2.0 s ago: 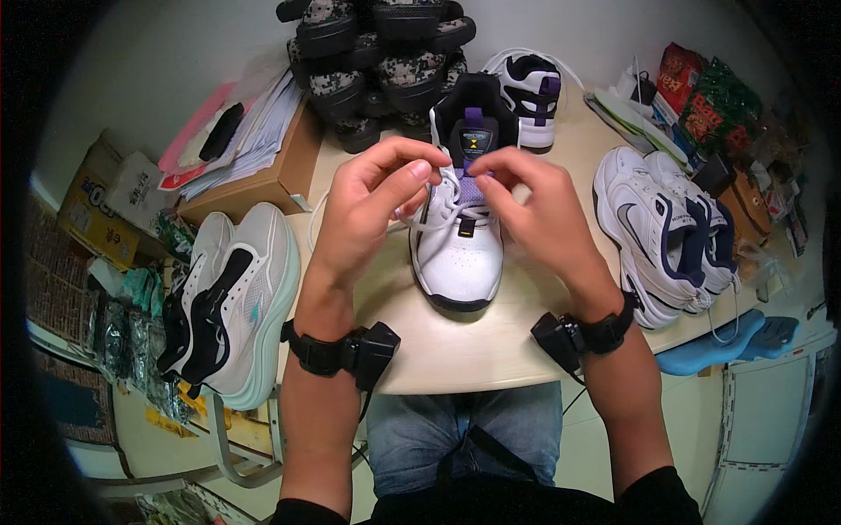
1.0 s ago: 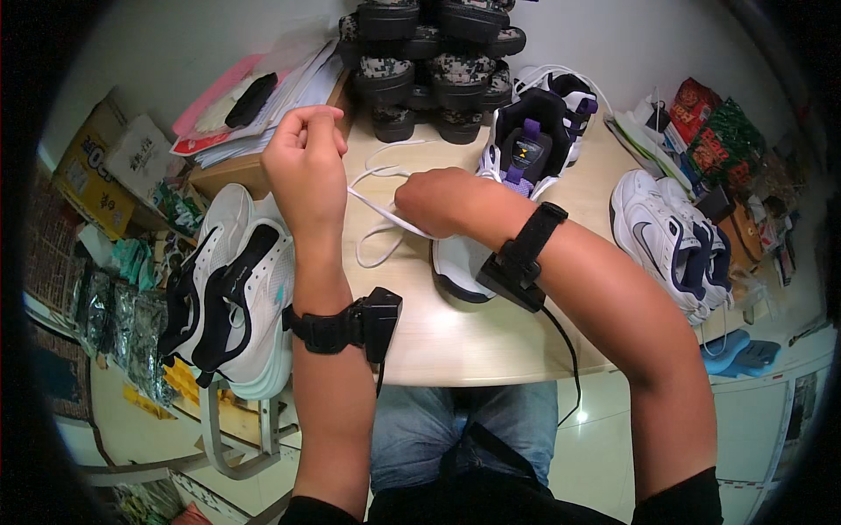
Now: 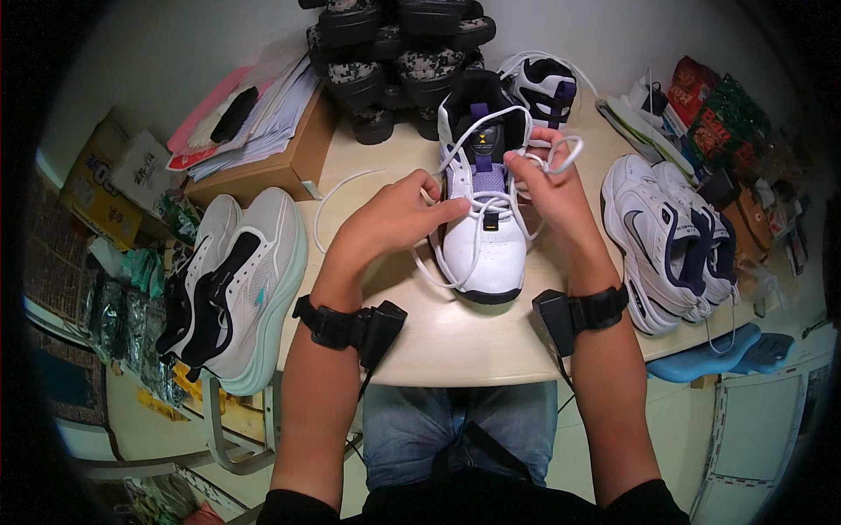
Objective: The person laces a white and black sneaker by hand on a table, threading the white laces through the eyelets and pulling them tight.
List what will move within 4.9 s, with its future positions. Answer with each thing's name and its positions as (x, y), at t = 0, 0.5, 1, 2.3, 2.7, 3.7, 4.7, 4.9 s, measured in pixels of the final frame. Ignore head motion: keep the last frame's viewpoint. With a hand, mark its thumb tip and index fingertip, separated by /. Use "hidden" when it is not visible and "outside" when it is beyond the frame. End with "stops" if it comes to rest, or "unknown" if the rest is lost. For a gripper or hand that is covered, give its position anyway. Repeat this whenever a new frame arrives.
white and black sneaker with purple tongue: (485, 197) (487, 212) (483, 214) (484, 223) (481, 222) (481, 224) (480, 217) (480, 217)
white shoelace: (499, 199) (503, 226) (492, 230) (505, 230) (506, 227) (504, 225) (485, 224) (484, 222)
left hand: (461, 206)/(436, 201) (441, 202)/(423, 204) (438, 193)/(433, 192) (489, 203)/(490, 194) (497, 223)/(495, 208) (500, 213)/(497, 204) (337, 134)/(344, 133) (438, 185)/(444, 173)
right hand: (511, 151)/(526, 132) (543, 146)/(545, 141) (573, 147)/(588, 95) (542, 202)/(540, 201) (532, 211)/(529, 210) (523, 224)/(525, 220) (540, 198)/(503, 182) (537, 198)/(502, 181)

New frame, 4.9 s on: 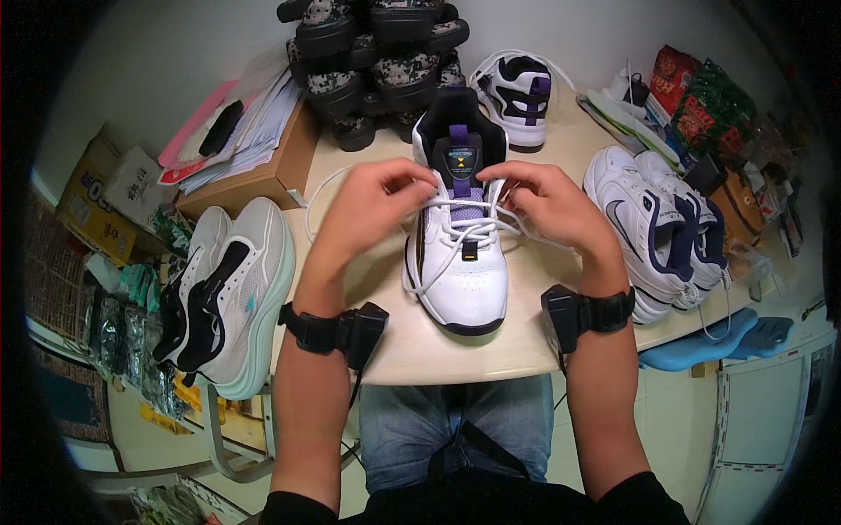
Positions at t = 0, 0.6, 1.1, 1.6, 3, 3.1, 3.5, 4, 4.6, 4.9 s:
white shoelace: (467, 220) (467, 202) (472, 196) (478, 218) (470, 189) (472, 189) (478, 196) (480, 223) (488, 219) (486, 216)
left hand: (419, 186)/(425, 175) (374, 193)/(372, 189) (397, 162)/(398, 159) (460, 206)/(461, 194) (366, 125)/(369, 127) (367, 125)/(369, 122) (453, 181)/(460, 167) (477, 207)/(478, 194) (483, 206)/(481, 191) (487, 205)/(480, 193)
right hand: (518, 194)/(482, 180) (519, 192)/(486, 179) (524, 190)/(489, 174) (520, 193)/(486, 176) (515, 184)/(484, 171) (516, 185)/(485, 173) (511, 187)/(501, 176) (492, 205)/(499, 217) (503, 193)/(513, 212) (498, 194)/(500, 209)

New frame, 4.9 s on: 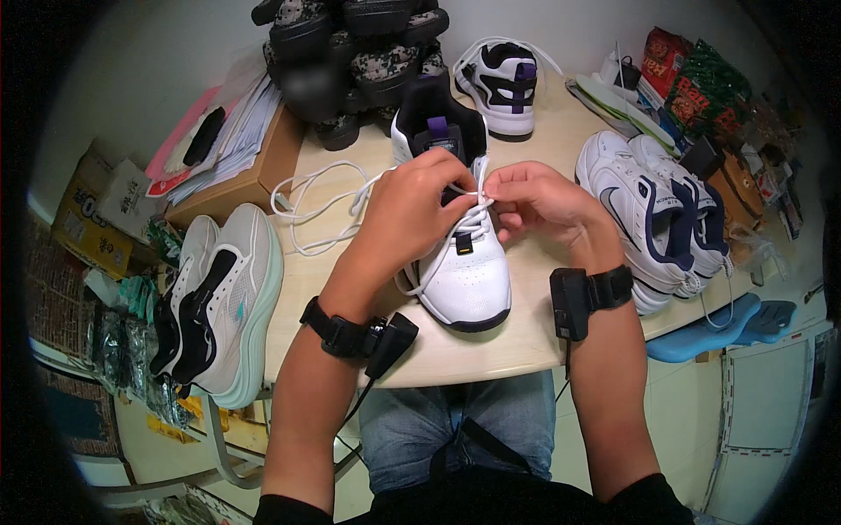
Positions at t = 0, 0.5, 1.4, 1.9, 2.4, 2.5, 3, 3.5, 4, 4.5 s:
right hand: (485, 186)/(488, 202) (493, 193)/(490, 206) (492, 197)/(492, 201) (485, 190)/(492, 207) (487, 188)/(496, 204) (493, 186)/(499, 200) (492, 204)/(492, 200) (493, 202)/(493, 191) (494, 201)/(501, 188) (497, 196)/(496, 180)

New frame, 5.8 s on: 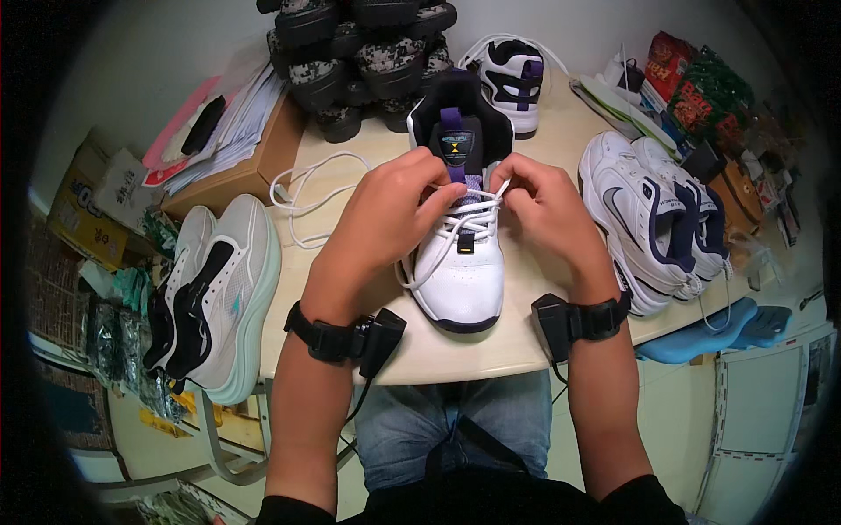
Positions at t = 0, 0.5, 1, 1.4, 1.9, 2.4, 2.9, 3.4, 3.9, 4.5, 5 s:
white and black sneaker with purple tongue: (463, 207) (460, 205) (462, 202) (466, 202) (466, 199) (470, 198) (464, 201) (460, 200) (444, 203) stops
white shoelace: (473, 207) (464, 206) (468, 206) (472, 206) (473, 200) (476, 197) (467, 202) (464, 202) (411, 167) (483, 166) (465, 203)
left hand: (457, 189)/(440, 184) (443, 192)/(452, 179) (440, 197)/(457, 177) (452, 192)/(453, 182) (448, 173)/(440, 184) (453, 183)/(444, 183) (446, 182)/(439, 176) (447, 177)/(439, 177) (399, 150)/(389, 170) (292, 120)/(318, 116) (302, 141)/(312, 145)
right hand: (510, 192)/(496, 186) (496, 204)/(487, 190) (508, 203)/(505, 188) (510, 204)/(502, 190) (517, 193)/(488, 170) (513, 196)/(489, 173) (493, 190)/(488, 180) (488, 195)/(485, 180) (430, 211)/(411, 131) (575, 42)/(549, 47) (486, 149)/(487, 105)

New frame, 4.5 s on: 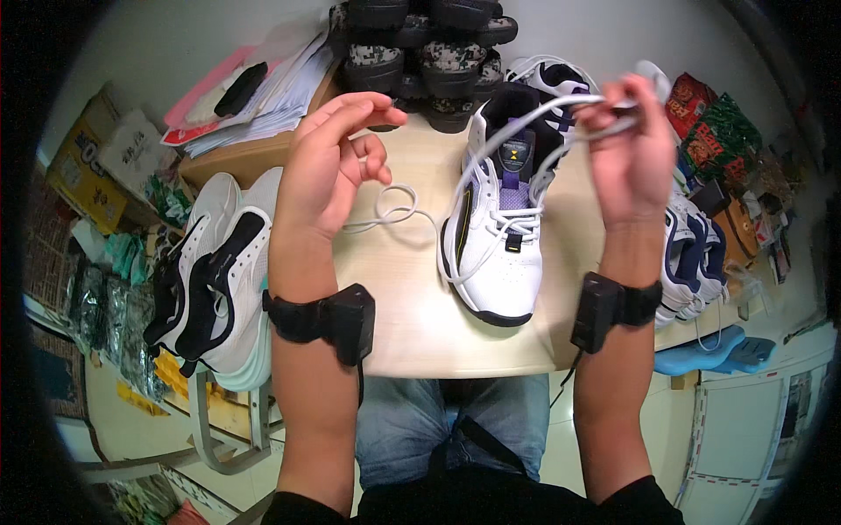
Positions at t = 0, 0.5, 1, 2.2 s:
white shoelace: (539, 177) (503, 209) (397, 211) (492, 226)
left hand: (366, 99)/(392, 100) (353, 124)/(361, 129) (340, 121)/(348, 127) (437, 169)/(436, 167)
right hand: (634, 86)/(613, 86) (546, 163)/(554, 124) (429, 194)/(426, 194) (517, 188)/(507, 181)

